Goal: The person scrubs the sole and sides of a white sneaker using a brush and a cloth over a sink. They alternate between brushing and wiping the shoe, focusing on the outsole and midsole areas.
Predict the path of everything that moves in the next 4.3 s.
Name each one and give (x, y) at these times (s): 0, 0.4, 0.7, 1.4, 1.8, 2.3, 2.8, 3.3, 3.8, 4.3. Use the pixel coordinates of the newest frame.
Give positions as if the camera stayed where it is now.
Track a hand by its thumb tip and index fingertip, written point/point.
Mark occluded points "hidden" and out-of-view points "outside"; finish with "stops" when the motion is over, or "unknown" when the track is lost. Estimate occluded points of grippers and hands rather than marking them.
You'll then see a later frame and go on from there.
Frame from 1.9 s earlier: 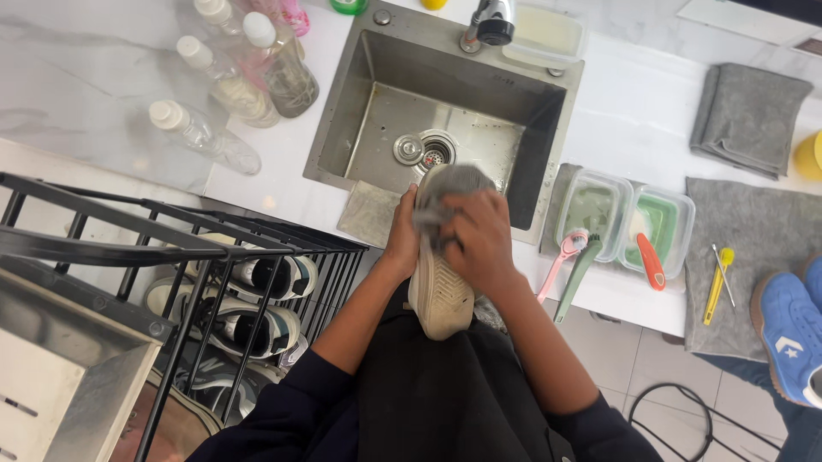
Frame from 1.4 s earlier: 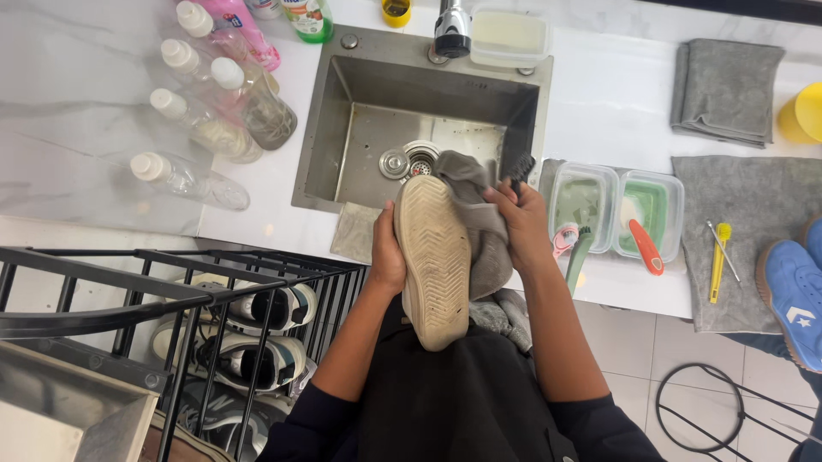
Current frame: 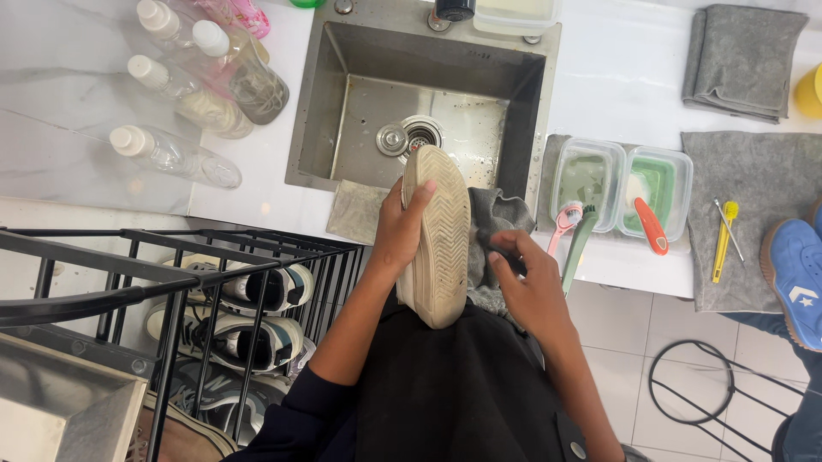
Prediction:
white sneaker with beige sole: (437, 237) (464, 236) (471, 237) (502, 245) (531, 277) (530, 288) (512, 291) (502, 289) (500, 285) (493, 278)
black scrub brush: (503, 250) (525, 195) (534, 194) (600, 220) (624, 189) (618, 188) (633, 244) (583, 275) (570, 280) (568, 266)
left hand: (438, 187)/(437, 184) (446, 219)/(456, 198) (448, 273)/(433, 256) (469, 247)/(465, 257) (508, 271)/(505, 276) (518, 282)/(513, 290) (491, 289)/(482, 310) (494, 282)/(485, 303) (491, 282)/(471, 304) (483, 273)/(463, 297)
right hand: (498, 259)/(494, 247) (493, 216)/(519, 215) (488, 213)/(526, 211) (586, 235)/(585, 232) (629, 211)/(626, 198) (621, 204)/(621, 197) (621, 240)/(593, 253) (548, 261)/(560, 304) (539, 263)/(550, 313) (539, 247)/(547, 297)

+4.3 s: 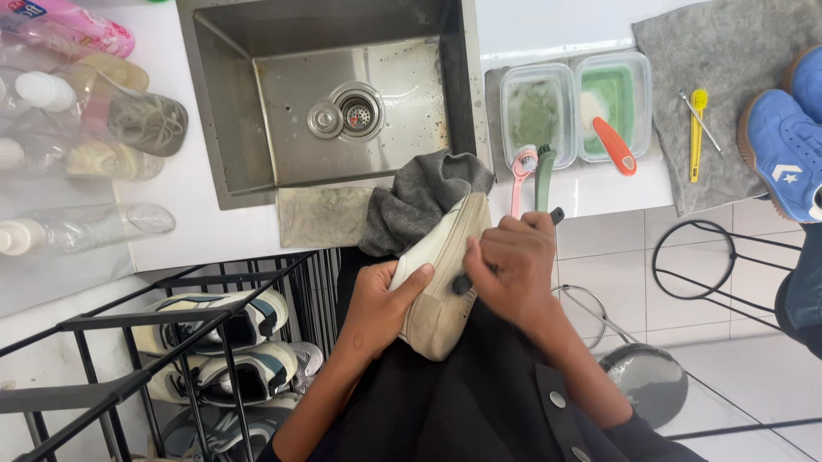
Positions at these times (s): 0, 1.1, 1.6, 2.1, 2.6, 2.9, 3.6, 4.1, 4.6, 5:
black scrub brush: (509, 250) (500, 238) (508, 235) (499, 249) (505, 258) (502, 257) (491, 262) (489, 282) (502, 260) (491, 272)
right hand: (472, 239)/(496, 287) (465, 230)/(488, 271) (474, 230)/(500, 269) (459, 247)/(495, 286) (453, 261)/(490, 298) (450, 266)/(490, 296) (444, 272)/(482, 300) (434, 296)/(477, 325) (451, 269)/(495, 301) (442, 281)/(488, 311)

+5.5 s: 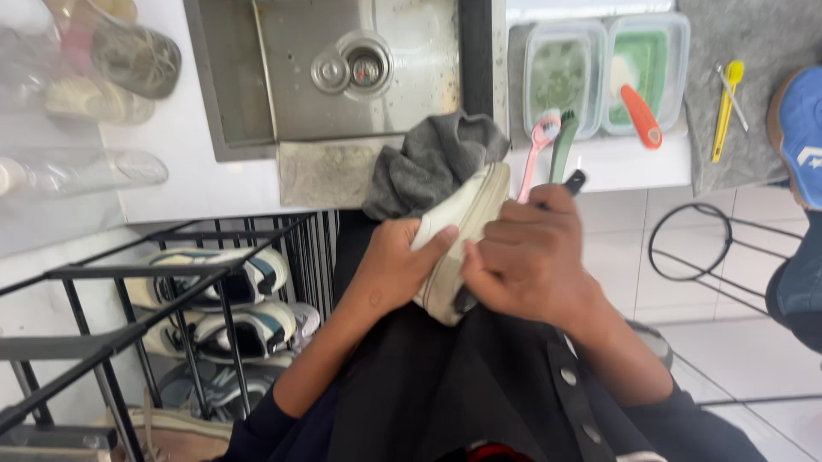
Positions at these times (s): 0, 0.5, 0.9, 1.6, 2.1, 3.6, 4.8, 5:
white sneaker with beige sole: (457, 241) (432, 226) (409, 213) (420, 199) (415, 193) (413, 189) (400, 192) (401, 194)
black scrub brush: (520, 241) (506, 197) (493, 189) (522, 182) (521, 166) (508, 168) (503, 142) (489, 136)
left hand: (455, 234)/(419, 268) (436, 286)/(437, 260) (403, 207)/(406, 212) (415, 179)/(410, 198) (413, 167)/(406, 192) (412, 153)/(405, 179) (394, 160)/(388, 189) (395, 156)/(392, 188)
right hand: (467, 245)/(507, 285) (479, 184)/(502, 232) (470, 162)/(488, 219) (477, 175)/(494, 225) (477, 163)/(504, 207) (450, 175)/(475, 200) (474, 127)/(492, 173) (461, 121)/(479, 172)

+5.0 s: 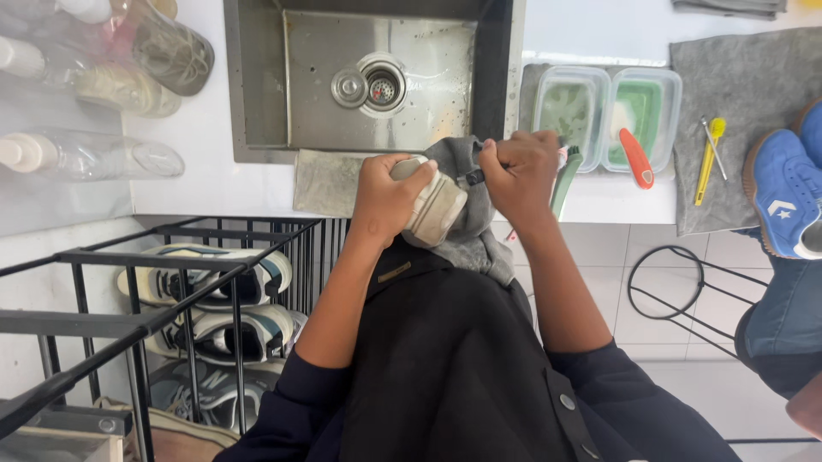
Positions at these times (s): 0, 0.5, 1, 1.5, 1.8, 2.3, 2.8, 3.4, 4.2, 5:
white sneaker with beige sole: (432, 205) (431, 194) (438, 195) (437, 194) (438, 194) (437, 185) (438, 187) (429, 193) (359, 192) (388, 158)
dark gray wiping cloth: (465, 186) (465, 186) (465, 186) (465, 186) (465, 186) (465, 186) (465, 186) (465, 186) (465, 203) (467, 279)
black scrub brush: (516, 160) (521, 181) (551, 172) (558, 151) (564, 143) (533, 161) (534, 153) (550, 120) (538, 246) (558, 206)
left hand: (430, 170)/(424, 199) (432, 158)/(418, 189) (436, 159)/(423, 182) (434, 159)/(427, 181) (440, 152)/(399, 171) (433, 148)/(425, 165) (433, 154)/(429, 173) (428, 157)/(420, 179) (318, 158)/(337, 172) (469, 263)/(422, 301)
right hand: (493, 145)/(504, 191) (458, 197)/(485, 224) (472, 188)/(500, 205) (502, 155)/(526, 180) (508, 137)/(533, 175) (483, 160)/(505, 188) (479, 163)/(499, 185) (511, 110)/(516, 151) (485, 247)/(513, 258) (463, 189)/(515, 242)

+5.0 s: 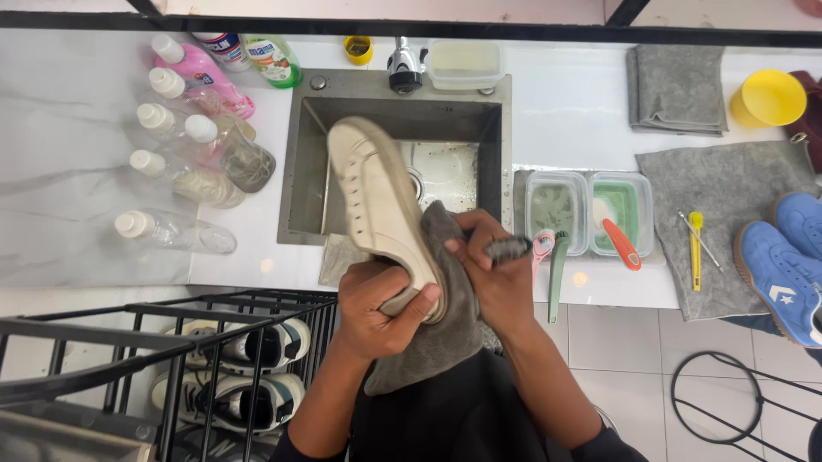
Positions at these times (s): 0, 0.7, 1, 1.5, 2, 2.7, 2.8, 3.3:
white sneaker with beige sole: (383, 212) (405, 256) (396, 241) (358, 246) (397, 285) (472, 275) (481, 277) (508, 296)
dark gray wiping cloth: (443, 308) (453, 270) (417, 276) (435, 276) (457, 260) (416, 274) stops
black scrub brush: (507, 250) (501, 250) (453, 326) (520, 258) (489, 253) (533, 266) (561, 258) (574, 215)
left hand: (439, 287)/(405, 318) (372, 270)/(369, 287) (361, 250)/(366, 264) (301, 215)/(317, 223) (384, 234)/(401, 241) (475, 238)/(469, 245) (487, 241)/(484, 241) (512, 232)/(538, 252)
right hand: (438, 238)/(479, 279) (445, 247)/(478, 278) (405, 298)/(432, 324) (474, 241)/(503, 279) (477, 270)/(495, 275) (500, 271)/(521, 280) (548, 271)/(557, 266) (586, 235)/(579, 224)

